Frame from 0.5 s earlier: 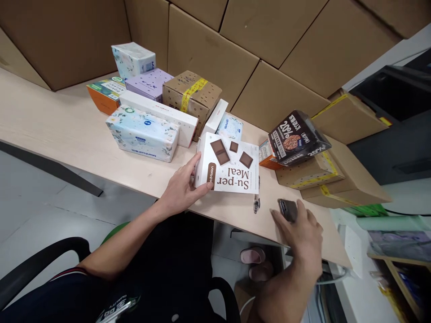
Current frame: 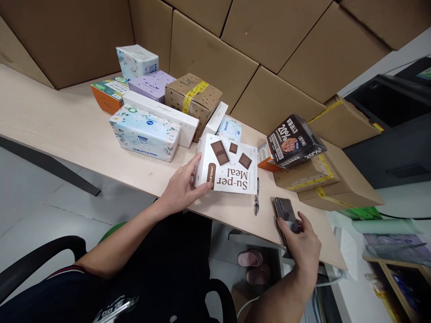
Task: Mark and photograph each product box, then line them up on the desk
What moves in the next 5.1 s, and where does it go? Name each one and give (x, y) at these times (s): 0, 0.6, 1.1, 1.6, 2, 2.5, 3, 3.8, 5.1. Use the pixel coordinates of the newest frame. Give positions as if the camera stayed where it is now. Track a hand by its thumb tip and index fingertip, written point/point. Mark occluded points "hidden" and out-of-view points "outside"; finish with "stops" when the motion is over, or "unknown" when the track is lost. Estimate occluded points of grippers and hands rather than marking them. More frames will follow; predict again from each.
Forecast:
white Super Meal chocolate box: (228, 166) (229, 166) (222, 162) (221, 161) (229, 166) (230, 166) (234, 171) (288, 144) (264, 142)
dark smartphone in clear case: (288, 220) (268, 203) (250, 189) (249, 188) (290, 205) (287, 218) (284, 216) (274, 210) (274, 210)
left hand: (211, 184)/(201, 152) (211, 184)/(203, 152) (212, 184)/(204, 151) (211, 184)/(202, 152) (211, 184)/(202, 152) (211, 185)/(202, 152) (210, 192)/(204, 154) (204, 183)/(205, 161) (205, 185)/(209, 173)
right hand: (280, 217)/(298, 213) (285, 198)/(261, 181) (268, 184)/(240, 170) (266, 183)/(240, 169) (309, 206)/(283, 185) (280, 215)/(293, 210) (268, 192)/(272, 180) (287, 167)/(311, 169) (214, 138)/(223, 133)

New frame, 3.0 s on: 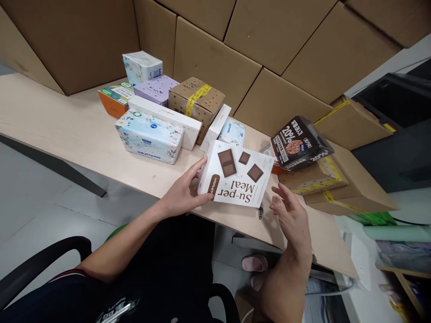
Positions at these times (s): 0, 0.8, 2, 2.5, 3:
white Super Meal chocolate box: (238, 174) (293, 147) (268, 144) stops
dark smartphone in clear case: (290, 221) (279, 216) stops
small blue-white tissue pack: (232, 133) (232, 133) (230, 132) (230, 166) (224, 163)
left hand: (213, 195)/(207, 156) (207, 186)/(208, 164) (208, 188)/(213, 175) (205, 181)/(202, 159) (210, 183)/(208, 158)
right hand: (272, 195)/(277, 183) (293, 170)/(317, 172) (218, 141)/(227, 135) (244, 188)/(246, 168) (228, 181)/(241, 155)

